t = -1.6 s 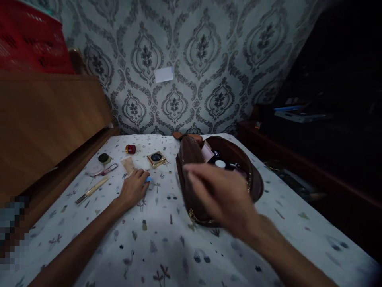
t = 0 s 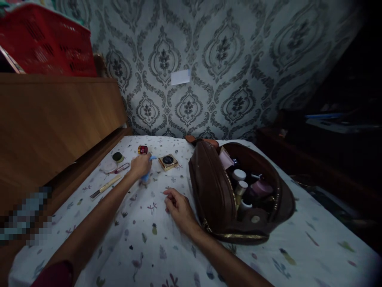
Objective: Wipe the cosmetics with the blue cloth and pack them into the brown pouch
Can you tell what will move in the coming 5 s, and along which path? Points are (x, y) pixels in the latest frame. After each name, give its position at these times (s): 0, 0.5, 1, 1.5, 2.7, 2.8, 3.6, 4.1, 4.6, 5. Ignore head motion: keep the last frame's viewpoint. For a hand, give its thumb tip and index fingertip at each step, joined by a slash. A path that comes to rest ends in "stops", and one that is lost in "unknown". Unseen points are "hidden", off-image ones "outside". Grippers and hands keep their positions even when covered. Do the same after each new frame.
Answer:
blue cloth: (146, 171) (147, 152) (152, 155) (163, 185) (154, 206) (161, 192) (162, 201) (162, 207) (161, 211) (161, 207)
red jar with gold lid: (143, 150) (150, 160) (159, 173) (170, 187) (164, 205) (163, 207) (167, 202) (164, 208) (167, 203) (169, 199)
left hand: (150, 160)/(150, 158) (151, 152)/(149, 147) (154, 155)/(153, 150) (163, 187)/(166, 175) (159, 187)/(163, 187) (161, 191)/(166, 191) (161, 189)/(160, 179) (166, 199)/(166, 192) (165, 192)/(162, 198) (160, 187)/(164, 182)
right hand: (166, 199)/(163, 196) (166, 200)/(162, 199) (165, 200)/(162, 200) (167, 199)/(167, 185) (159, 211)/(157, 195) (160, 213)/(156, 197) (162, 210)/(161, 193) (166, 212)/(164, 200) (166, 216)/(162, 199) (158, 205)/(162, 191)

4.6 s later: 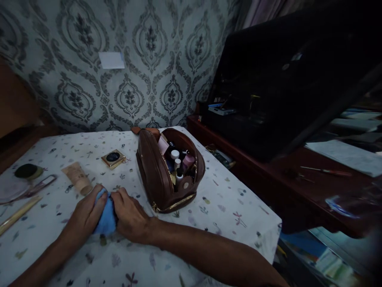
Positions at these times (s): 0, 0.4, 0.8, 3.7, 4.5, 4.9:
blue cloth: (106, 215) (106, 211) (107, 203) hidden (100, 219) (107, 205)
red jar with gold lid: (117, 202) (117, 197) (116, 191) (111, 193) (109, 195) (120, 179)
left hand: (109, 193)/(106, 201) (102, 189)/(108, 183) (114, 198)/(112, 183) unknown
right hand: (117, 217)/(108, 202) (104, 210)/(108, 193) (112, 203)/(110, 187) (111, 202)/(107, 181) (106, 205)/(106, 188) (117, 194)/(117, 167)

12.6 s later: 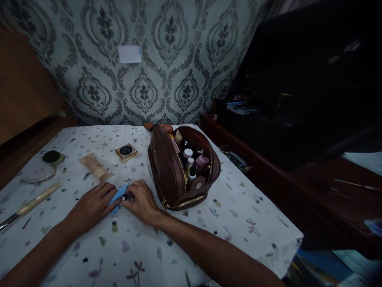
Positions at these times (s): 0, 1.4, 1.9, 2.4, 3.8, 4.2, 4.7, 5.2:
blue cloth: (119, 197) (114, 200) (112, 203) (118, 202) (113, 198) (108, 203) (110, 207) (114, 204)
dark pink lip gloss tube: (127, 197) (125, 189) (127, 186) (125, 186) (127, 186) (124, 190) (127, 189) (127, 189)
left hand: (118, 200)/(118, 196) (117, 194)/(117, 197) (117, 197)/(109, 203) (124, 201)/(113, 204) (118, 200)/(120, 194) (108, 193)/(116, 195) (115, 198)/(120, 196) (116, 197)/(117, 194)
right hand: (120, 203)/(123, 199) (122, 194)/(125, 187) (124, 188)/(128, 184) (118, 192)/(122, 202) (120, 189)/(126, 183) (116, 197)/(121, 186) (120, 189)/(125, 184) (121, 188)/(124, 190)

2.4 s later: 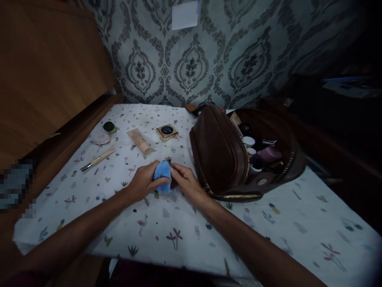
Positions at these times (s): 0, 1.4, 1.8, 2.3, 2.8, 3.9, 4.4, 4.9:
blue cloth: (163, 175) (160, 171) (155, 174) (157, 178) (159, 177) (161, 178) (165, 176) (169, 173)
dark pink lip gloss tube: (169, 163) (171, 164) (167, 167) (170, 167) (170, 167) (173, 168) (176, 170) (185, 166)
left hand: (170, 176)/(158, 176) (166, 174)/(165, 169) (158, 165)/(161, 169) (163, 171)/(164, 171) (163, 171)/(161, 169) (170, 173)/(170, 172) unknown
right hand: (167, 167)/(167, 176) (169, 164)/(171, 160) (163, 170)/(165, 162) (169, 165)/(170, 161) (169, 164)/(168, 166) (175, 163)/(175, 164) (180, 163)/(180, 164) (190, 165)/(192, 164)

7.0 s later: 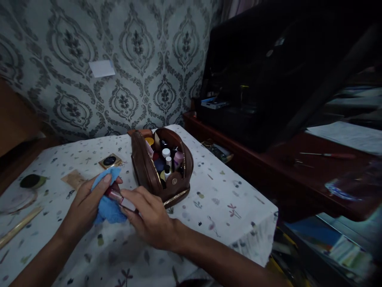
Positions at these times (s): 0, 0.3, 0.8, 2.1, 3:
blue cloth: (109, 199) (122, 189) (142, 173) (133, 177) (134, 170)
dark pink lip gloss tube: (121, 199) (129, 187) (156, 185) hidden (157, 147)
left hand: (114, 175)/(118, 181) (131, 161)/(133, 162) (142, 168)/(153, 158) (133, 171)/(139, 162) (134, 166)/(142, 160)
right hand: (123, 211)/(117, 193) (142, 198)/(132, 185) (164, 191)/(156, 181) (159, 139)/(153, 138) (161, 146)/(156, 143)

